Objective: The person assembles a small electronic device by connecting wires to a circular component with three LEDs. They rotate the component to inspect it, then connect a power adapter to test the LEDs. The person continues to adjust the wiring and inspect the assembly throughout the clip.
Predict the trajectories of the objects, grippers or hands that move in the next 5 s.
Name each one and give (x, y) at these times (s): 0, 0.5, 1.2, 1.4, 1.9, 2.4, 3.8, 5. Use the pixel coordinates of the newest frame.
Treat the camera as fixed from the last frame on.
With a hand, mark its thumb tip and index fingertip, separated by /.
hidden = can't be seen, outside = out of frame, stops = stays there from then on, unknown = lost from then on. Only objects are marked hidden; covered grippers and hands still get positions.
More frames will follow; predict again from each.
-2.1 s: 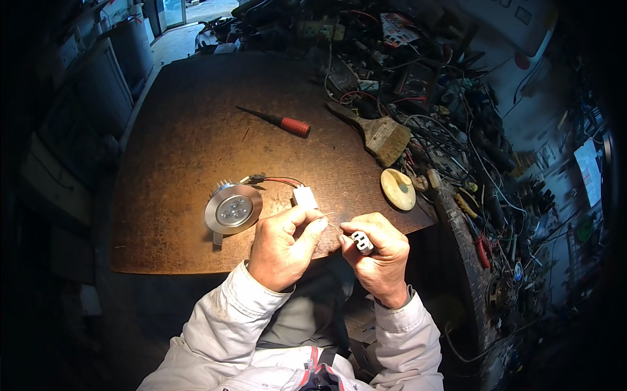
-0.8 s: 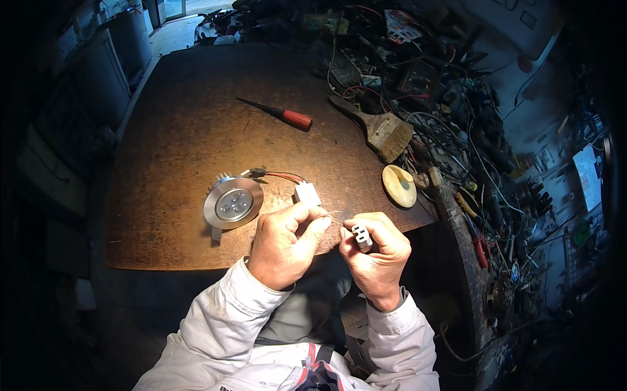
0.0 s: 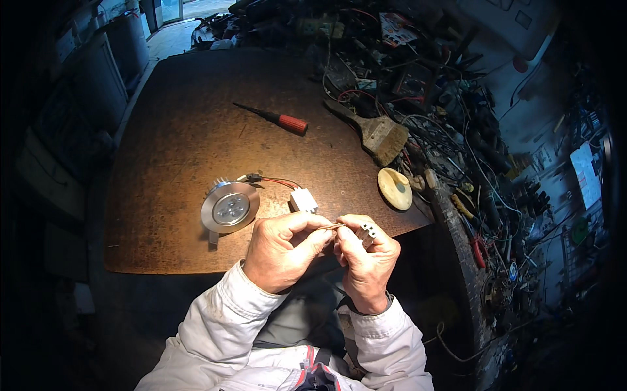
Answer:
grey three-hole power cord connector: (368, 234) (373, 231) (369, 233) (369, 232) (363, 237) (353, 239) stops
left hand: (328, 233)/(332, 226) (323, 230)/(329, 222) (320, 225)/(325, 217) (320, 225)/(325, 217) (319, 224)/(321, 222) (322, 227)/(326, 223) (325, 231)/(326, 226) (327, 233)/(327, 231)
right hand: (336, 231)/(337, 222) (343, 226)/(343, 226) (341, 229)/(338, 225) (340, 229)/(335, 224) (353, 253)/(355, 230) (353, 250)/(358, 224) stops

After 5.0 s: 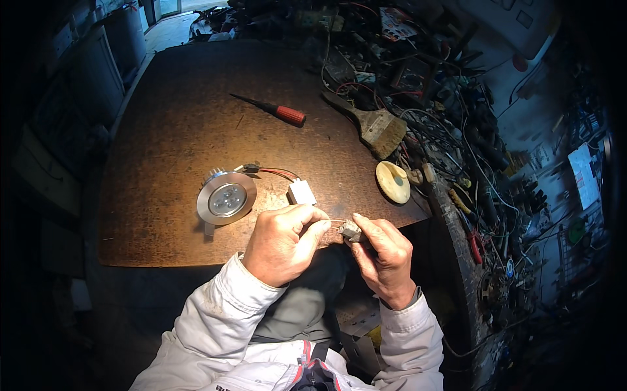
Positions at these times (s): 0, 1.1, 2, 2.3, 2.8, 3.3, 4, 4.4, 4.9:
grey three-hole power cord connector: (352, 232) (349, 230) (352, 228) (348, 226) (342, 224) (345, 226) (352, 227) (366, 235) (368, 233)
right hand: (354, 244)/(354, 216) (351, 239)/(351, 213) (355, 238)/(354, 212) (351, 236)/(350, 210) (347, 237)/(348, 210) (348, 237)/(349, 210) (351, 235)/(355, 215) (333, 229)/(339, 219) (338, 228)/(336, 231)

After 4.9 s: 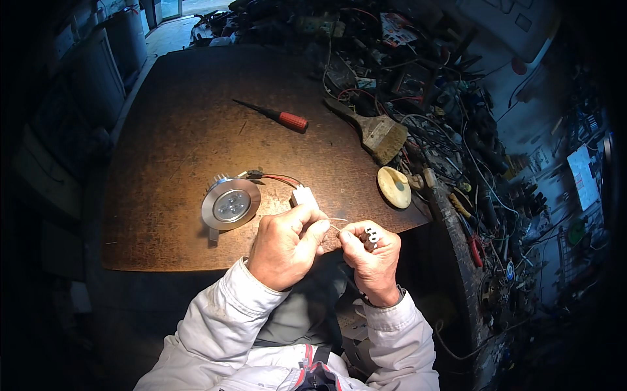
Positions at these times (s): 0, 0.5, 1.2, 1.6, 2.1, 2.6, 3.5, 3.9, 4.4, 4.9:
grey three-hole power cord connector: (370, 238) (362, 247) (353, 255) (362, 249) (368, 245) (365, 246) (377, 234) (362, 238) (365, 238) (381, 227)
right hand: (340, 233)/(338, 236) (330, 234)/(347, 224) (338, 232)/(347, 220) (338, 235)/(344, 226) (342, 234)/(346, 228) (345, 242)/(348, 230) (360, 249)/(365, 226) (361, 252)/(363, 225) (361, 248)/(366, 230) (351, 234)/(347, 232)

